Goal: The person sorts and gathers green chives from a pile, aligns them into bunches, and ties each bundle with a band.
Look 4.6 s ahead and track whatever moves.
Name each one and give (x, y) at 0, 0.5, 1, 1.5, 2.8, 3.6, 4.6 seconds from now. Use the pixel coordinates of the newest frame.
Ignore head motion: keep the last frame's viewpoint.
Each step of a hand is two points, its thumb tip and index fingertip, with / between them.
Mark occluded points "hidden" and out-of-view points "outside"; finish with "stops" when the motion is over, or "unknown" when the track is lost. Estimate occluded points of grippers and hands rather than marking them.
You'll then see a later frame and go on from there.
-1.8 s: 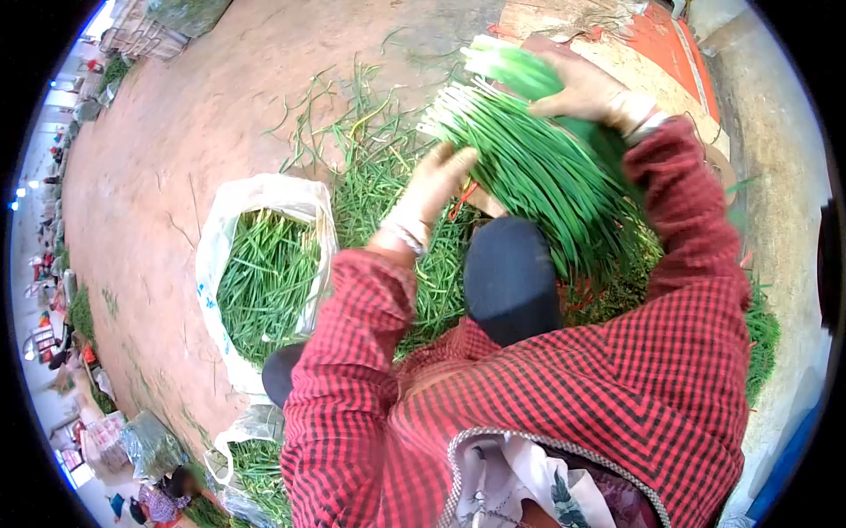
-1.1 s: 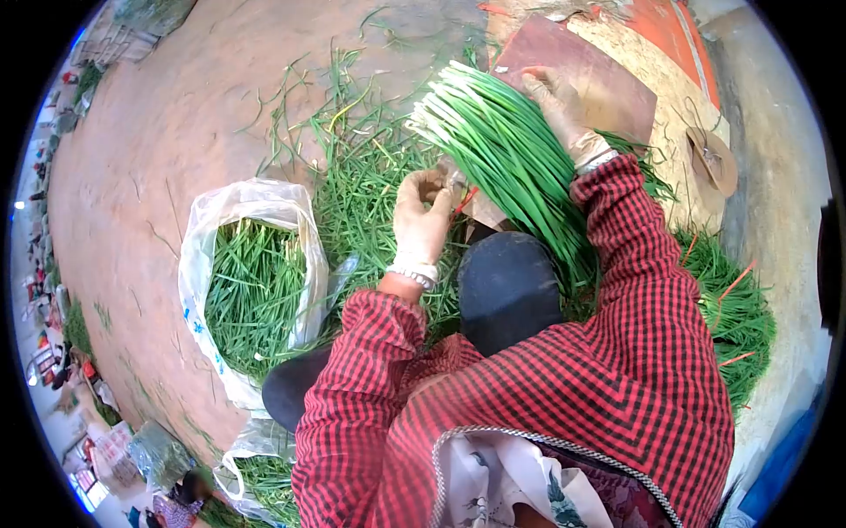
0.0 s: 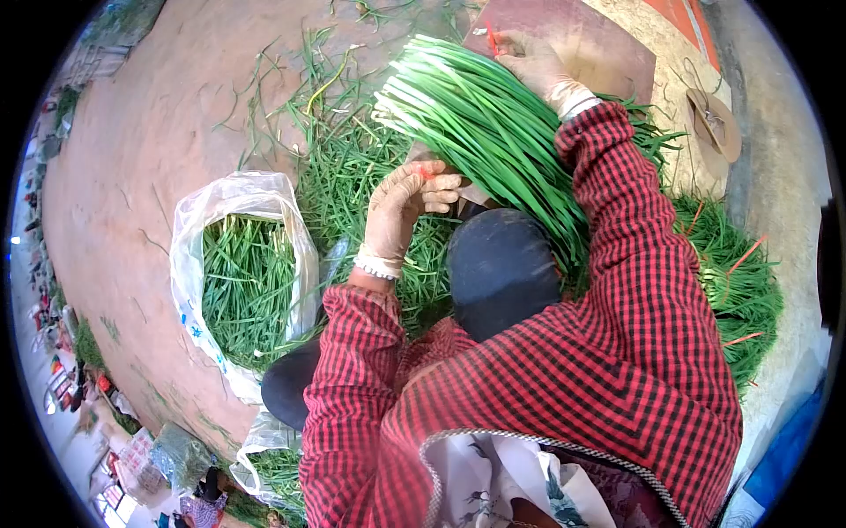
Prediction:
bundle of green chives: (482, 125) (507, 132) (524, 153) (531, 150) (605, 144) (601, 131) (598, 127)
red tie band: (428, 173) (481, 137) (481, 145) (477, 136) (509, 159) (494, 174) (472, 155)
left hand: (423, 177)/(440, 163) (469, 150)/(474, 151) (476, 165)/(478, 162) (477, 154)/(478, 156) (464, 161)/(438, 122) (486, 198)/(471, 119) (491, 195)/(466, 118)
right hand: (495, 57)/(490, 46) (498, 64)/(493, 64) (480, 132)/(472, 118) (481, 127)/(471, 113) (525, 120)/(514, 131) (553, 137)/(542, 117) (592, 140)/(579, 142)

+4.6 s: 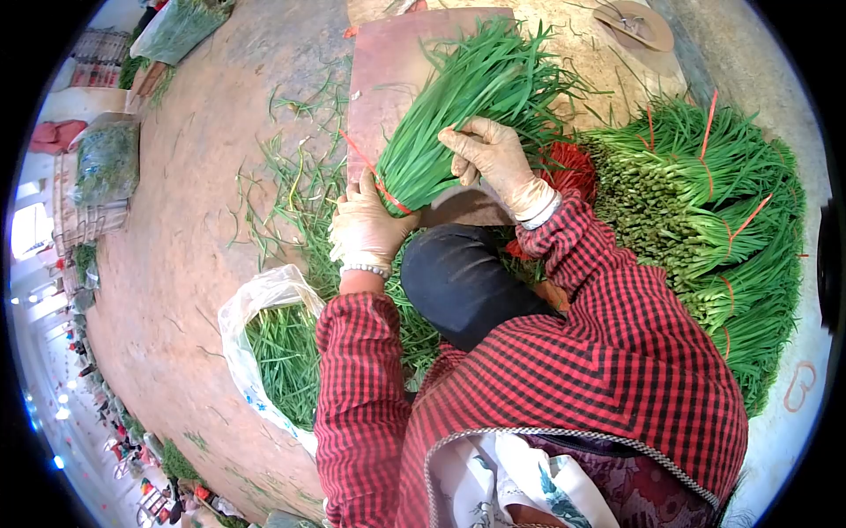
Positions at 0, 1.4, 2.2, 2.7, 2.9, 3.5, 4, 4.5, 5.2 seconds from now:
bundle of green chives: (456, 116) (428, 129) (417, 120) (429, 109) (430, 106) (344, 110) (388, 79) (398, 102) (432, 99)
red tie band: (387, 195) (381, 186) (385, 189) (382, 189) (379, 185) (327, 179) (332, 184) (365, 183) (374, 185)
left hand: (415, 218)/(365, 172) (407, 208)/(364, 176) (406, 209)/(363, 176) (408, 206)/(357, 171) (408, 200)/(359, 171) (362, 178)/(337, 145) (376, 181)/(386, 172) (392, 206)/(345, 189) (412, 217)/(362, 173)
right hand: (447, 133)/(444, 140) (362, 143)/(367, 139) (403, 136)/(411, 134) (381, 165)/(389, 175) (371, 182)/(377, 190) (373, 233)/(362, 169) (370, 213)/(351, 181) (372, 199)/(367, 180) (376, 194)/(394, 213)

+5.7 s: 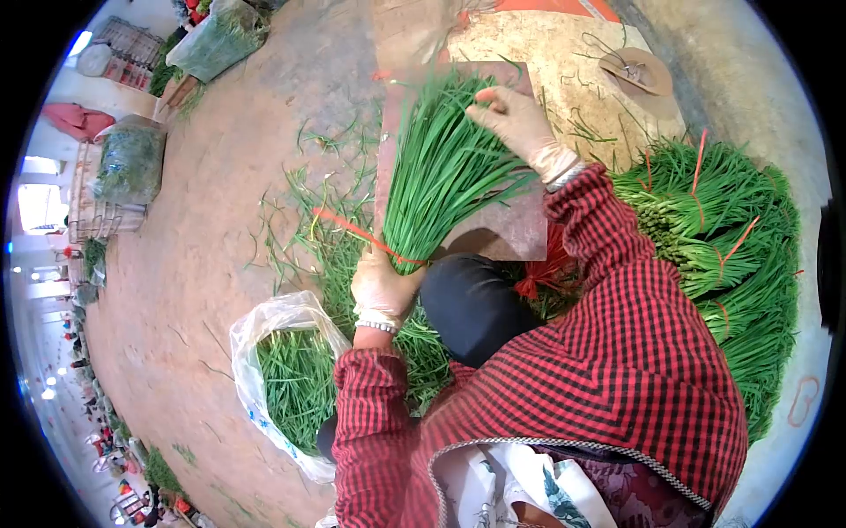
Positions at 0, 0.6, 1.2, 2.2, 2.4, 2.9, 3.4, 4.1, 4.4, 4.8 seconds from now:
bundle of green chives: (439, 172) (410, 221) (434, 234) (258, 167) (369, 266) (717, 240) (725, 355) (733, 304) stops
red tie band: (390, 252) (353, 270) (366, 259) (195, 323) (361, 284) (706, 249) (705, 349) (718, 310) (723, 290) (723, 290)
left hand: (425, 266)/(383, 226) (370, 330)/(331, 287) (365, 353)/(343, 297) (286, 380)/(242, 319) (405, 354)/(408, 322) (635, 417)/(640, 333) (371, 307)/(385, 293) (389, 332)/(395, 325) (386, 363)/(394, 358) (397, 332)/(399, 327)
right hand: (471, 113)/(480, 102) (375, 219)/(381, 196) (300, 308)/(276, 206) (555, 348)/(532, 323) (499, 344)/(466, 344) (768, 286)/(773, 245) (740, 360)/(736, 362) (660, 189)/(666, 165) (574, 215)/(573, 216) (570, 216)/(567, 221)

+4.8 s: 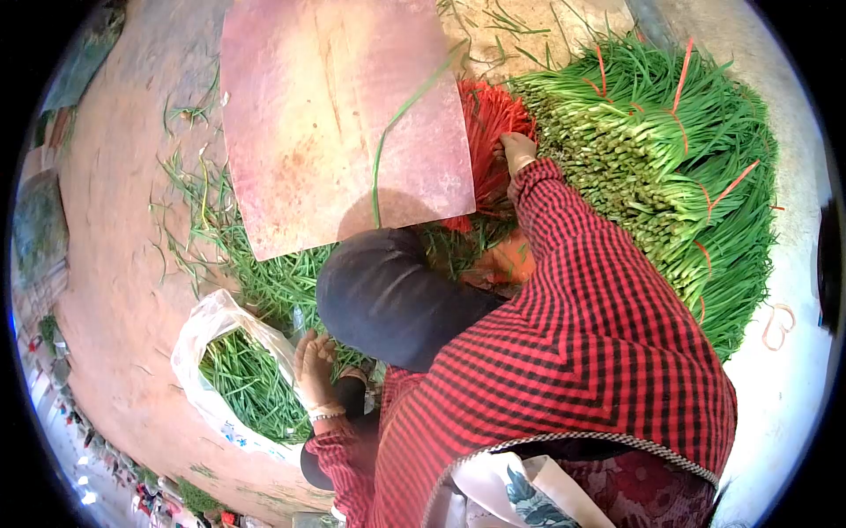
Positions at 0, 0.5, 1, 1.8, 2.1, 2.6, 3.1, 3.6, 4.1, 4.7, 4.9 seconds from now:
red tie band: hidden (541, 82) (291, 138) (299, 164) stops
bunch of green chives: hidden hidden hidden (270, 351) (271, 347) (262, 357) (255, 387) (259, 456) (250, 484) (259, 333) (239, 322)
left hand: (309, 344)/(311, 332) (295, 373)/(291, 357) (274, 461)/(268, 451) (280, 352)/(249, 355) (283, 352)/(250, 355) (274, 369)/(264, 354) (275, 390)/(260, 381) (280, 450)/(265, 443) (232, 500)/(222, 490) (244, 352)/(230, 347) (222, 334)/(215, 325)
right hand: (502, 135)/(499, 140) (513, 93)/(502, 99) (317, 133)/(302, 114) (243, 343)/(245, 324) (251, 341)/(251, 313) (225, 360)/(234, 347) (270, 411)/(245, 384) (275, 481)/(248, 468) (276, 487)/(226, 466) (257, 342)/(234, 281) (242, 333)/(238, 290)

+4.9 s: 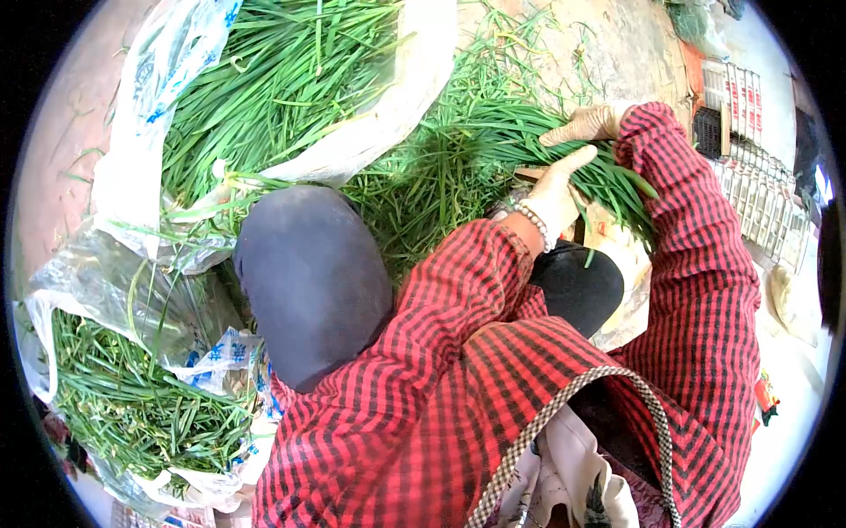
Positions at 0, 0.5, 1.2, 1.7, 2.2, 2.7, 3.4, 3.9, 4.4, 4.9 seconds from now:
bunch of green chives: (555, 152) (550, 145) (554, 149) (574, 241) (538, 375) (501, 401) (467, 412) (453, 378) (458, 377) (423, 359)
left hand: (584, 150)/(598, 155) (639, 207)/(630, 193) (551, 141)/(581, 161) (568, 297)/(569, 290) (445, 470)/(457, 428) (445, 485)/(449, 441) (424, 479)/(416, 424) (417, 470)/(417, 422) (404, 454)/(406, 424) (385, 447)/(381, 406)
right hand: (540, 145)/(555, 145) (579, 179)/(569, 155) (580, 215)/(590, 187) (599, 260)/(549, 229) (706, 235)/(661, 169) (621, 161)/(606, 152) (558, 381)/(548, 307) (573, 216)/(560, 183) (561, 314)/(562, 240) (573, 267)/(630, 210)

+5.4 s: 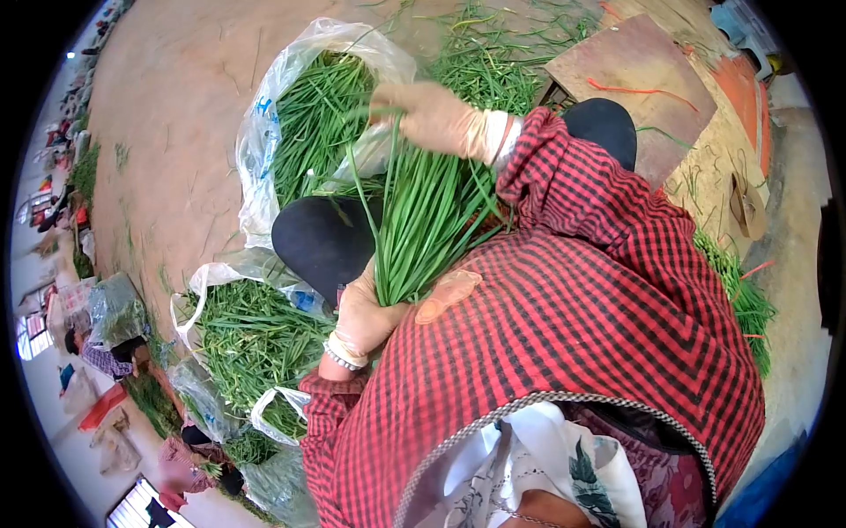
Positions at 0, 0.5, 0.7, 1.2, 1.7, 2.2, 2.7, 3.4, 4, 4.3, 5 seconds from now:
bunch of green chives: (420, 218) (411, 206) (396, 204) (368, 200) (369, 199) (396, 226) (420, 246) (416, 248) (353, 192) (369, 191) (409, 199)
left hand: (414, 300)/(404, 250) (387, 301)/(369, 245) (378, 297)/(362, 241) (357, 283)/(321, 233) (335, 290)/(319, 236) (331, 302)/(340, 252) (350, 296)/(363, 262) (349, 302)/(372, 253) (364, 281)/(353, 246) (369, 286)/(370, 256) (394, 304)/(385, 263)
right hand: (382, 123)/(370, 110) (506, 13)/(503, 15) (467, 114)/(469, 75) (487, 76)/(493, 67) (485, 85)/(486, 93) (468, 95)/(473, 84) (430, 158)/(438, 149) (446, 181)/(448, 171) (497, 142)/(491, 130) (463, 96)/(468, 53) (524, 67)/(525, 52)

